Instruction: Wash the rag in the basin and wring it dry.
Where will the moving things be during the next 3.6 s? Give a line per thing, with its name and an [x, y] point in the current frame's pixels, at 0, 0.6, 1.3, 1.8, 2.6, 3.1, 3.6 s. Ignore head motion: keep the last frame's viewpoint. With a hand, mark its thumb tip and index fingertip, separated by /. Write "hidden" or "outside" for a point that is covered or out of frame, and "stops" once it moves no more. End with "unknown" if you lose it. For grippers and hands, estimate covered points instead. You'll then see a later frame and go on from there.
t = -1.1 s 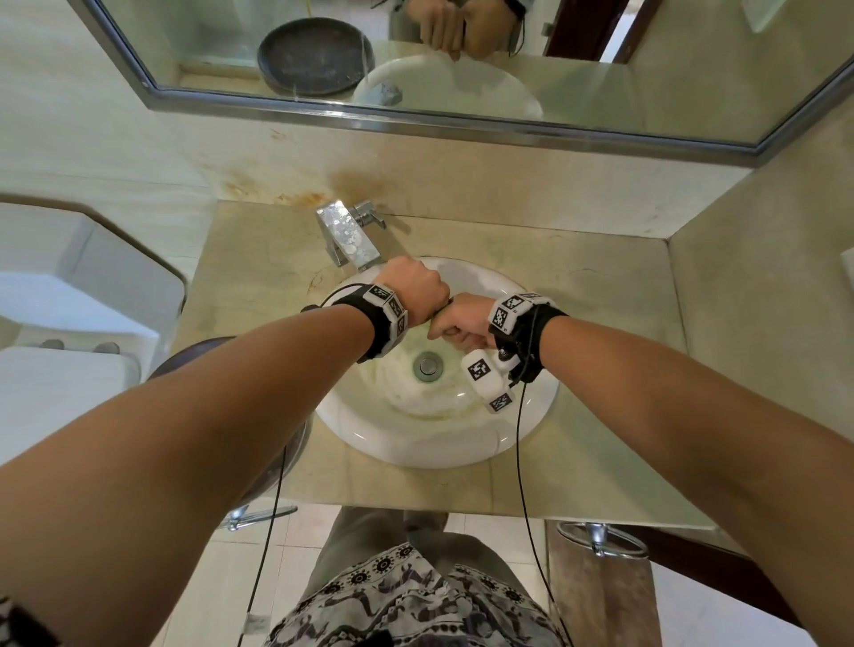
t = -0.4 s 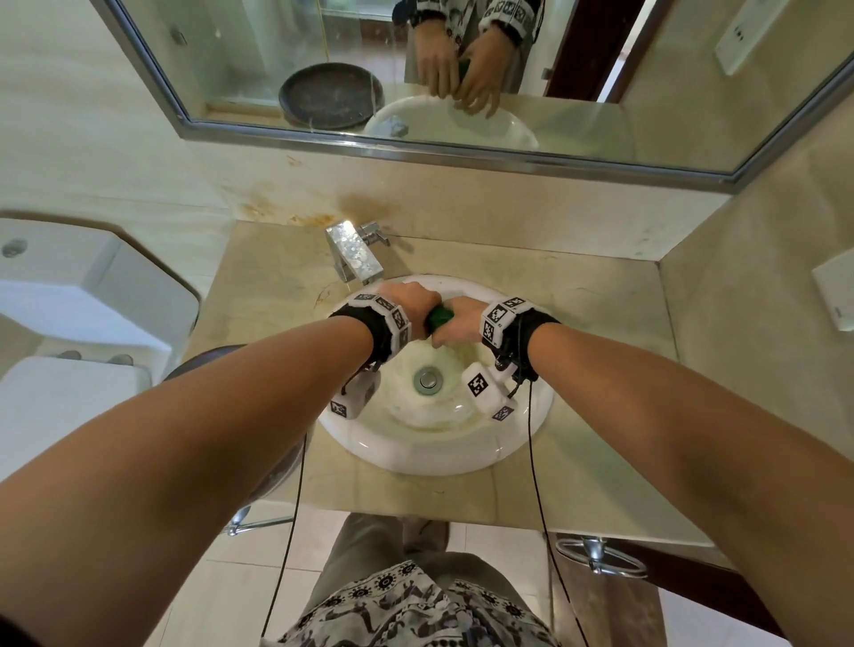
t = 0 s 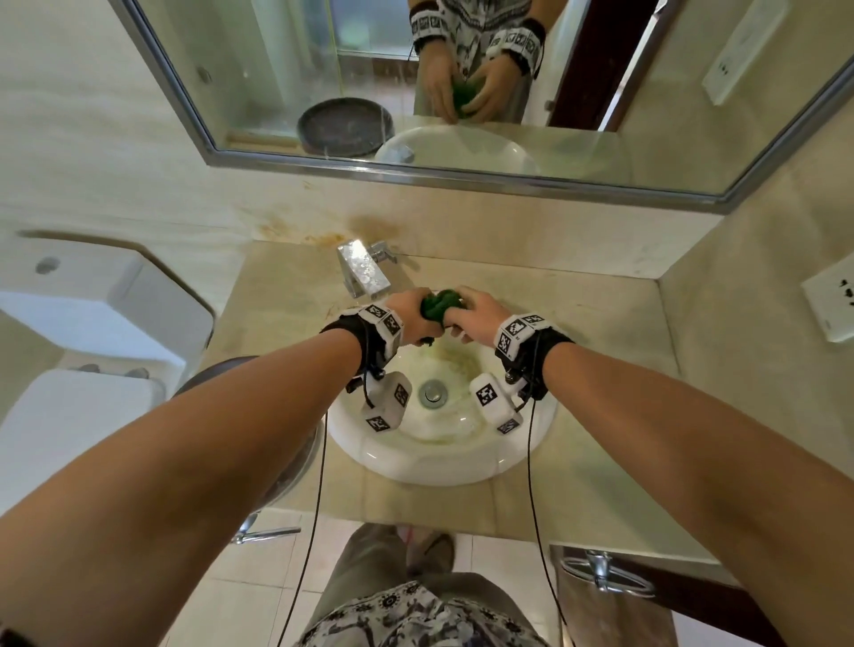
green rag: [440, 306] [428, 307] [396, 315] [384, 306] [235, 343] [229, 410] [235, 436]
left hand: [446, 333]/[436, 316] [430, 308]/[421, 306] [388, 288]/[392, 309] [363, 306]/[375, 310] [217, 350]/[221, 349] [200, 413]/[203, 404] [200, 434]/[200, 424]
right hand: [446, 318]/[440, 306] [442, 307]/[444, 290] [394, 295]/[393, 300] [396, 271]/[387, 290] [249, 346]/[253, 333] [237, 410]/[263, 397] [262, 431]/[273, 423]

